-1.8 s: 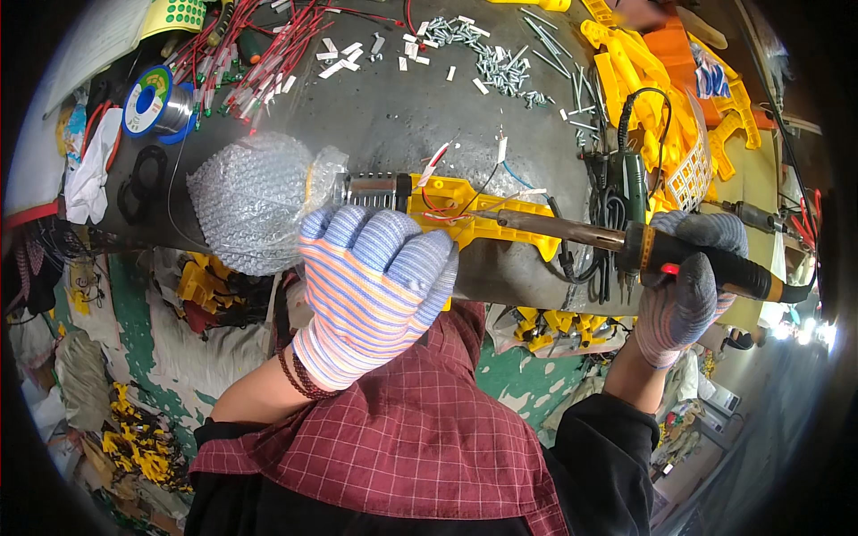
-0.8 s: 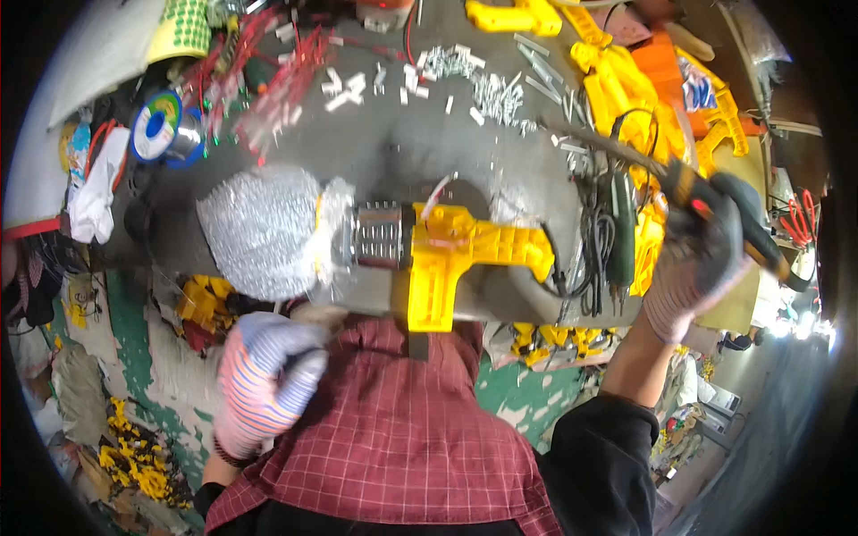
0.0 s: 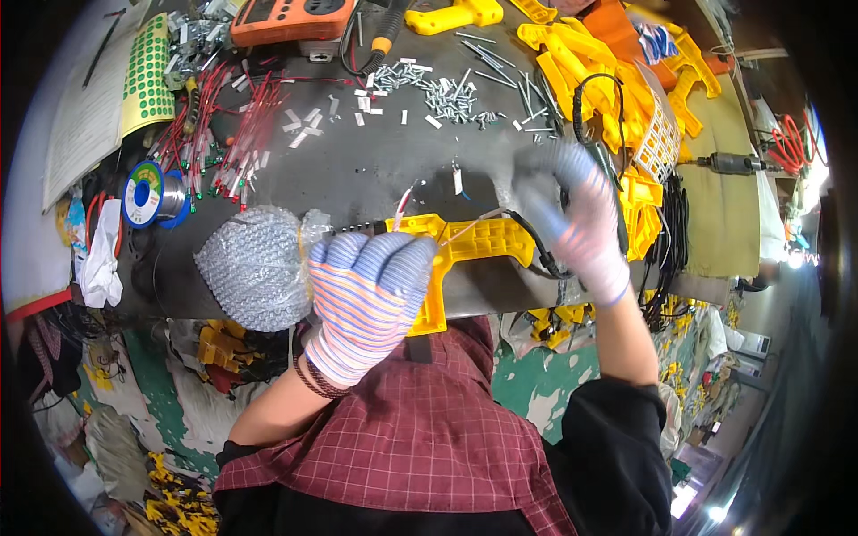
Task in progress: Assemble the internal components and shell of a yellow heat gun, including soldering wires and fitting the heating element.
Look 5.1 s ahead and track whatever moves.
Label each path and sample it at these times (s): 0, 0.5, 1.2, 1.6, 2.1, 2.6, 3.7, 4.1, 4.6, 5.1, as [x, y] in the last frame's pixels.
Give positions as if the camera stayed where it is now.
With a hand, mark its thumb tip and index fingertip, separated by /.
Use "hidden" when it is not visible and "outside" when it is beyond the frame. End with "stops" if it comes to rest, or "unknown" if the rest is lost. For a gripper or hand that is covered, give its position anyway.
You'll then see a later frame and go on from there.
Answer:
left hand: [418, 272]/[426, 247] [415, 257]/[414, 243] [418, 261]/[419, 241] [418, 265]/[423, 242] [423, 268]/[428, 247] [428, 270]/[430, 251] [184, 57]/[169, 39] [199, 35]/[195, 16] [209, 36]/[213, 22] outside
right hand: [512, 181]/[516, 157] [472, 246]/[463, 225] [468, 246]/[468, 230] [478, 245]/[467, 228] [468, 259]/[467, 243] [519, 263]/[524, 229] [533, 265]/[530, 236] [543, 287]/[545, 272] [222, 7]/[270, 2] outside

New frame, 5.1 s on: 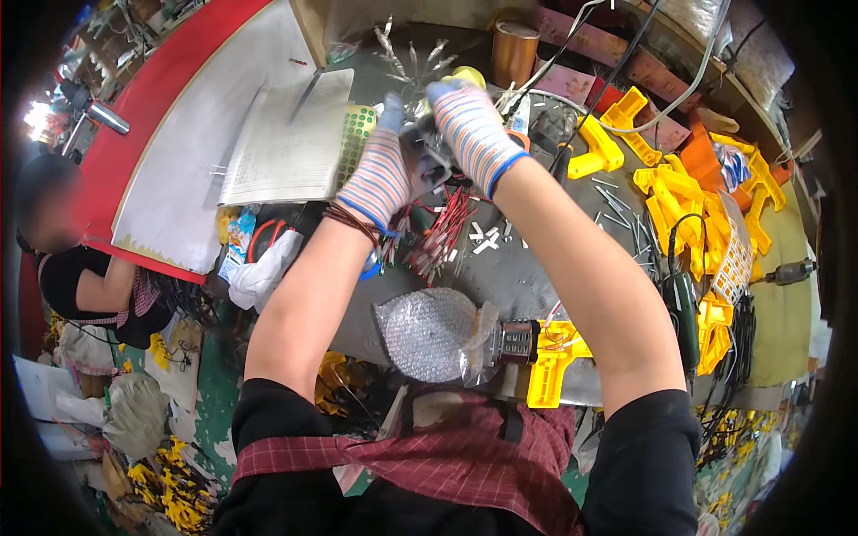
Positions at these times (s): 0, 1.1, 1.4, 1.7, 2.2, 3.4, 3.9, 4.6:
yellow heat gun with bubble-wrapped nozzle: [528, 342] [528, 342] [528, 342] [518, 341] [523, 350] [514, 365] [527, 348] [530, 341]
piece of solder wire: hidden [541, 433] [572, 406] [599, 379] [571, 385] hidden hidden [631, 509]
left hand: [405, 91]/[445, 111] [480, 418]/[497, 407] [508, 394]/[524, 362] [482, 367]/[502, 310] [490, 366]/[500, 320] [498, 384]/[493, 338] [498, 372]/[507, 321] [504, 385]/[532, 370]
right hand: [429, 95]/[425, 106] [588, 458]/[584, 439] [615, 435]/[613, 422] [618, 403]/[619, 388] [588, 405]/[588, 384] [579, 428]/[573, 408] [562, 393]/[557, 376] [567, 379]/[561, 359]

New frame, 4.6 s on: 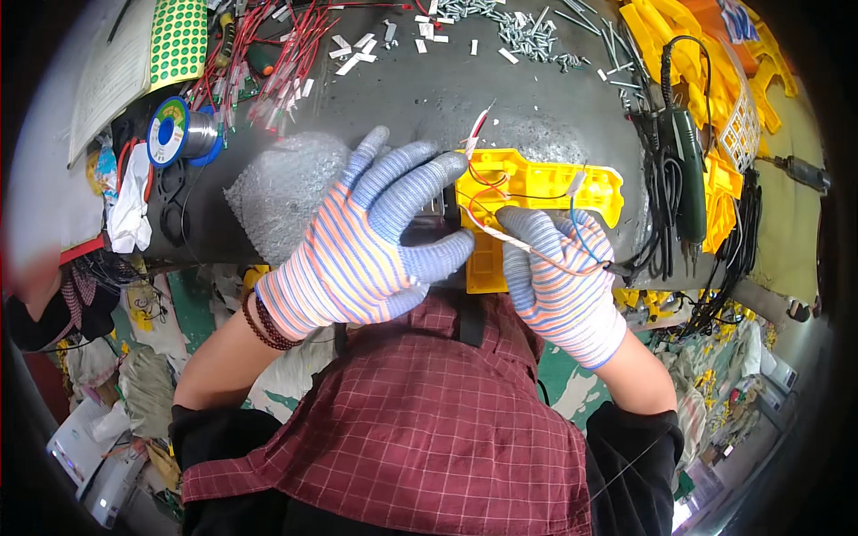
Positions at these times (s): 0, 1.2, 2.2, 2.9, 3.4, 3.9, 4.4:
yellow heat gun with bubble-wrapped nozzle: [450, 193] [456, 186] [455, 182] [457, 179] [454, 176] [449, 175] [438, 167]
small metal switch: hidden [540, 317] hidden [484, 243] [491, 241] [486, 244] [477, 239]
left hand: [421, 267]/[458, 241] [462, 207]/[465, 155] [454, 204]/[466, 182] [459, 201]/[468, 178] [449, 199]/[466, 173] [435, 204]/[455, 173] [430, 199]/[451, 169]
right hand: [522, 249]/[506, 218] [527, 343]/[519, 267] [512, 287]/[512, 266] [517, 282]/[490, 252] [532, 274]/[507, 246] [527, 259]/[513, 239] [520, 260]/[506, 237]

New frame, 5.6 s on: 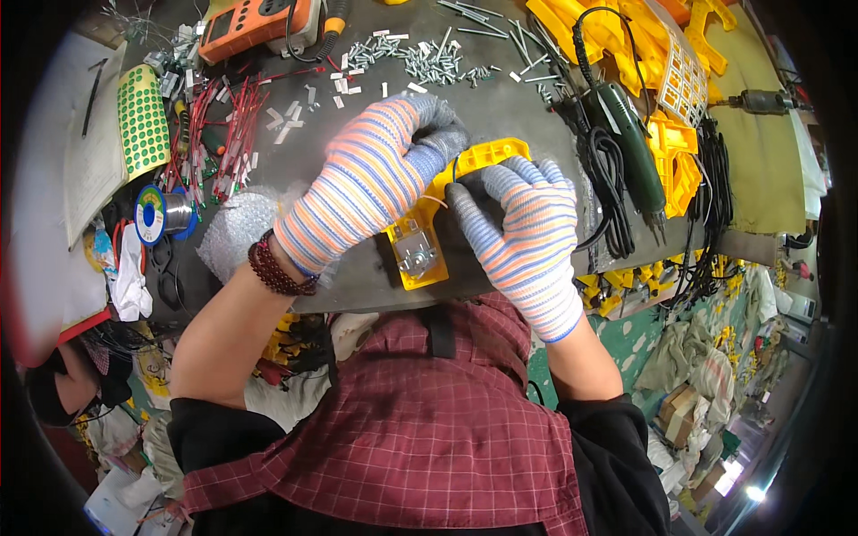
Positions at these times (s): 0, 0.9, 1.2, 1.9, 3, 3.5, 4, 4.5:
small metal switch: [417, 251] [417, 251] [417, 251] [417, 251] [429, 264] [420, 264] [408, 273] [408, 273]
left hand: [450, 142]/[444, 131] [451, 154]/[445, 154] [436, 140]/[431, 137] [400, 216]/[384, 182] [412, 292]/[430, 282] [410, 292]/[427, 280] [362, 330]/[358, 329] [210, 343]/[224, 329]
right hand: [461, 200]/[472, 193] [458, 172]/[470, 162] [460, 178]/[465, 152] [446, 245]/[441, 229] [456, 240]/[435, 228] [457, 259]/[444, 243] [460, 260]/[449, 243] [349, 393]/[330, 361]

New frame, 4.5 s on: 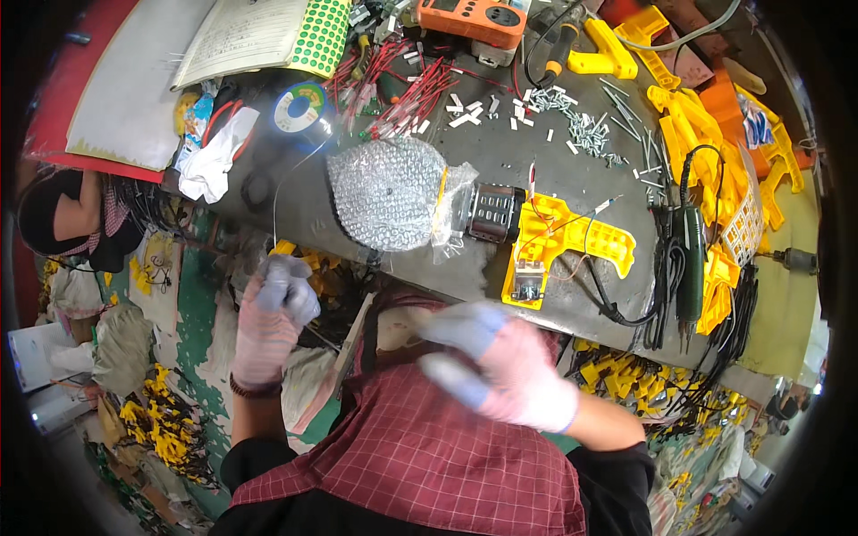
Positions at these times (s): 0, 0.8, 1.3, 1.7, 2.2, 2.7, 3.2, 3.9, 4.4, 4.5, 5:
soldering iron: [563, 43] [563, 43] [563, 43] [565, 50] [666, 272] [648, 246] [647, 249] [651, 252] stops
piece of solder wire: [277, 221] [385, 302] [455, 309] [470, 236] [491, 261] [491, 263] [492, 262] [504, 264] [492, 203] [489, 189] [544, 189]
left hand: [283, 259]/[303, 254] [180, 165]/[204, 143] [427, 337]/[427, 297] [440, 243]/[442, 230] [451, 263]/[450, 249] [445, 272]/[423, 241] [461, 269]/[461, 255] [468, 268]/[488, 260] [450, 200]/[442, 187] [480, 182]/[473, 168] [546, 203]/[551, 191]
right hand: [430, 363]/[424, 328] [446, 341]/[425, 328] [508, 320]/[513, 306] [581, 67]/[577, 36] [714, 250]/[701, 248] [691, 222]/[680, 221] [691, 226]/[681, 226] [695, 230]/[682, 230] [693, 231]/[681, 230] stops

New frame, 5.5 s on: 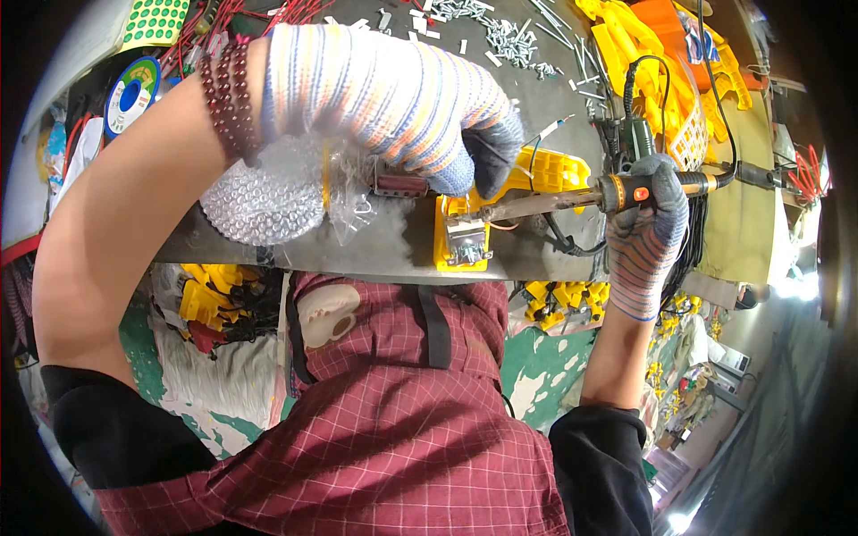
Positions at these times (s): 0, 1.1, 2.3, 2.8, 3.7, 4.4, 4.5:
soldering iron: [617, 193] [622, 209] [625, 205] [638, 208] [633, 216] stops
left hand: [468, 191]/[486, 186] [448, 181]/[483, 173] [453, 185]/[491, 172] [450, 183]/[491, 169] [453, 190]/[488, 175] [451, 188]/[486, 166] [443, 191]/[474, 166]
right hand: [662, 167]/[646, 170] [669, 192]/[659, 190] [661, 183]/[653, 185] [675, 194]/[666, 194] [674, 189]/[663, 201] stops

